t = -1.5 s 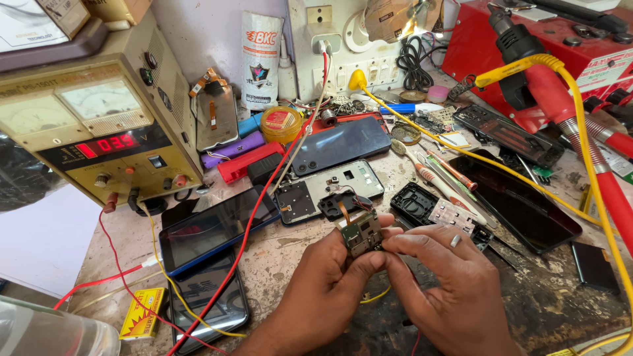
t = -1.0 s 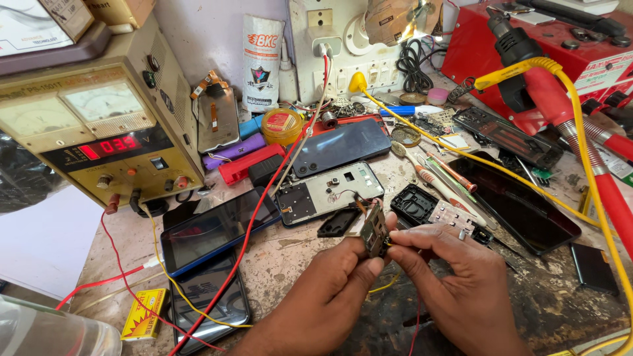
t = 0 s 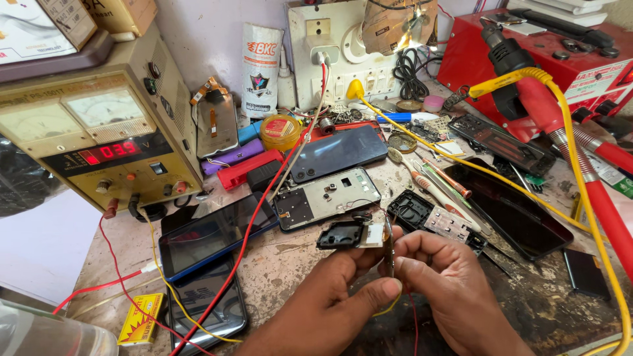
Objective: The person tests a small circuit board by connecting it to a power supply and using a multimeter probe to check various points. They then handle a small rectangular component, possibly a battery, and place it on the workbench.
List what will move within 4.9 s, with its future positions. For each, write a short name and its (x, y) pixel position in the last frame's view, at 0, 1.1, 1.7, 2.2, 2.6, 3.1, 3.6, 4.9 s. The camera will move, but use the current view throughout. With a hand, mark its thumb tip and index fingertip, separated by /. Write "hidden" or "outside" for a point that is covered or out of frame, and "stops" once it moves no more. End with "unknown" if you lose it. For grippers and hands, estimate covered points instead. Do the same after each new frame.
small phone circuit board with screen: (387, 247) (363, 248) (375, 231) (384, 225) (384, 227) (385, 228) (361, 211) (357, 220)
metal tweezers: (497, 260) (497, 260) (497, 260) (497, 260) (497, 260) (497, 260) hidden (442, 283)
thin yellow power lead: (386, 310) (364, 324) (359, 336) (368, 322) (368, 317) (363, 328) (343, 315) (343, 314)
thin red power lead: (415, 326) outside (380, 333) (384, 326) (381, 322) (379, 326) (367, 322) (362, 323)
left hand: (395, 289)/(401, 244) (358, 260)/(365, 207) (374, 280)/(379, 283) (379, 276)/(389, 258) (382, 273)/(404, 258) (375, 269)/(386, 244) (362, 249)/(360, 244) (363, 254)/(358, 252)
right hand: (399, 261)/(394, 259) (390, 271)/(346, 269) (399, 261)/(367, 258) (404, 263)/(374, 246) (402, 262)/(380, 242) (399, 261)/(379, 246) (426, 253)/(423, 235) (414, 269)/(424, 259)

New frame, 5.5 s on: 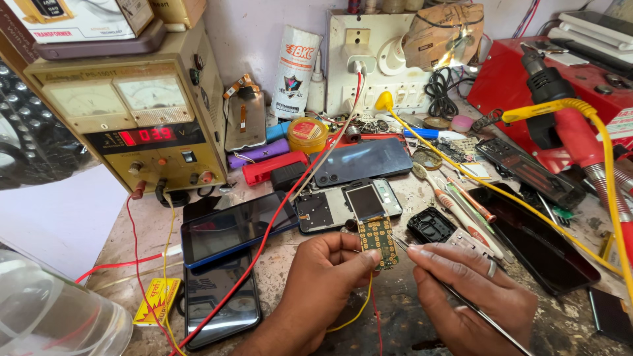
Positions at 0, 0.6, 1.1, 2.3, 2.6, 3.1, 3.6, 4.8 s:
metal tweezers: (461, 298) (452, 299) (454, 292) (464, 288) (465, 288) (455, 277) (417, 255) (418, 255)
thin yellow power lead: (356, 315) (360, 312) (355, 318) (355, 318) (355, 318) (367, 304) hidden (371, 291)
left hand: (377, 254)/(373, 257) (377, 254)/(376, 255) (378, 257)/(378, 253) (379, 262)/(378, 258) (378, 263)/(380, 259) stops
right hand: (416, 268)/(418, 249) (416, 268)/(419, 257) (422, 274)/(420, 259) (431, 276)/(426, 262) (432, 276)/(425, 262) (435, 272)/(426, 261) (437, 268)/(430, 259) (435, 283)/(427, 263)

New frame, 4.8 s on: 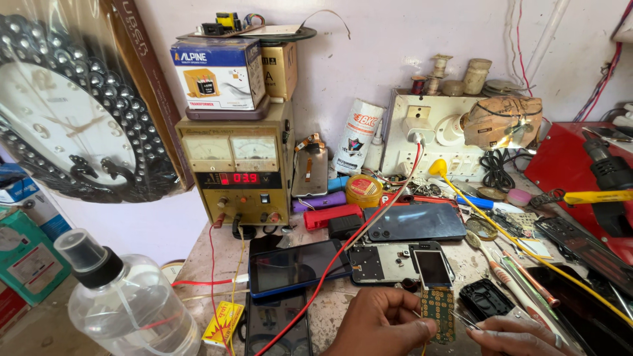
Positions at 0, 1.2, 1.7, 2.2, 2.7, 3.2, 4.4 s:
metal tweezers: (473, 325) outside outside outside (492, 345) (504, 355) outside
thin yellow power lead: (424, 351) outside outside outside outside outside outside

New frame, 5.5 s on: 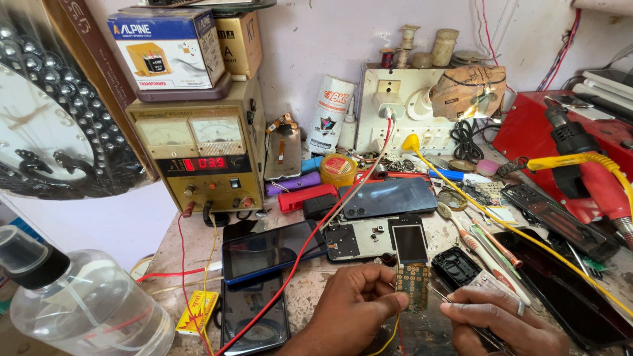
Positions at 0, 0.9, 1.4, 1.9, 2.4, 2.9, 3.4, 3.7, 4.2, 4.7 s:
metal tweezers: (475, 324) (451, 305) (461, 316) (466, 317) (468, 325) (486, 337) (493, 341) (489, 340) stops
thin yellow power lead: (387, 343) (395, 329) (389, 337) (383, 346) stops
thin red power lead: (402, 341) (399, 338) (398, 336) (399, 339) (400, 347) outside stops

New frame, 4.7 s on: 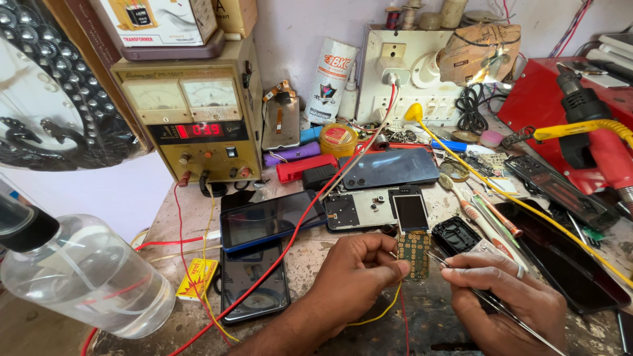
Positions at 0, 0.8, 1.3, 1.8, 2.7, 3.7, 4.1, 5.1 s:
small phone circuit board with screen: (412, 234) (415, 236) (415, 234) (413, 229) (417, 232) (412, 225) (417, 229) (418, 204)
metal tweezers: (493, 302) (484, 295) (487, 293) (512, 289) (533, 278) (408, 279) stops
thin yellow power lead: (383, 313) (389, 318) (391, 311) (385, 309) (400, 301) (384, 294) (395, 287) (409, 249)
thin red power lead: (407, 326) (405, 311) (406, 308) (403, 308) (404, 302) (397, 300) (396, 303) (408, 283)
left hand: (409, 268)/(409, 261) (409, 271)/(404, 263) (409, 268)/(405, 259) (411, 263)/(408, 258) (412, 267)/(407, 262) (404, 258)/(397, 246) (405, 264)/(405, 253) (417, 229)/(413, 227)
right hand: (453, 287)/(450, 273) (459, 282)/(454, 273) (461, 284)/(457, 272) (489, 277)/(487, 264) (495, 270)/(495, 255) (433, 257)/(443, 230) (428, 243)/(438, 187) (437, 180)/(431, 173)

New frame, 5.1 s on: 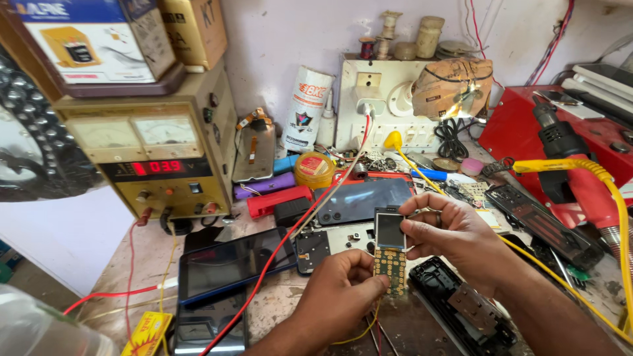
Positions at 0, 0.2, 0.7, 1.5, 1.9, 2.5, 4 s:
small phone circuit board with screen: (390, 251) (383, 246) (393, 224) (389, 224) (392, 227) (390, 230) (392, 232)
thin yellow power lead: (364, 331) (365, 311) (405, 282) stops
left hand: (389, 279)/(386, 276) (384, 273)/(374, 255) (417, 242)/(380, 218) (400, 236)/(383, 213) (398, 243)/(383, 212) (396, 246)/(380, 218) (405, 247)/(394, 212)
right hand: (409, 226)/(404, 217) (405, 225)/(403, 214) (417, 221)/(413, 197) (427, 212)/(413, 194) (426, 224)/(412, 204) (426, 221)/(407, 211) (418, 238)/(411, 222)

